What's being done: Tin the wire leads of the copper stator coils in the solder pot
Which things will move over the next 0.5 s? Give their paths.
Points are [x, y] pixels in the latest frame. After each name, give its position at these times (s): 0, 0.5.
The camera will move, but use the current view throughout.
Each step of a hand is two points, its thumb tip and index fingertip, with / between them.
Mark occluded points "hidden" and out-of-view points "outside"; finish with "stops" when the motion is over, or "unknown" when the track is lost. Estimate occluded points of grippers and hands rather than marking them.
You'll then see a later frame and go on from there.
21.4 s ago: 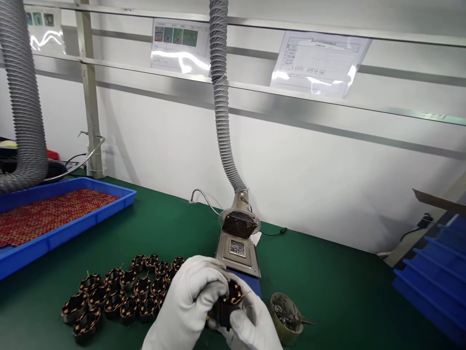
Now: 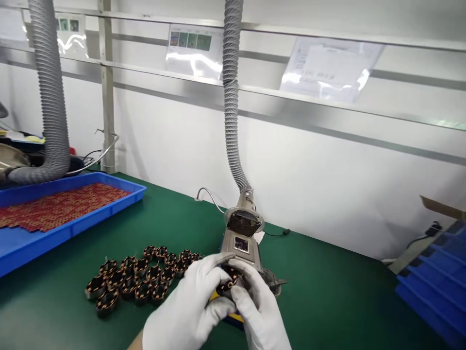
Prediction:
black stator with copper coils: [229, 282] [247, 312]
left hand: [225, 297]/[230, 283] [231, 326]/[245, 290]
right hand: [235, 283]/[229, 260] [277, 279]/[266, 292]

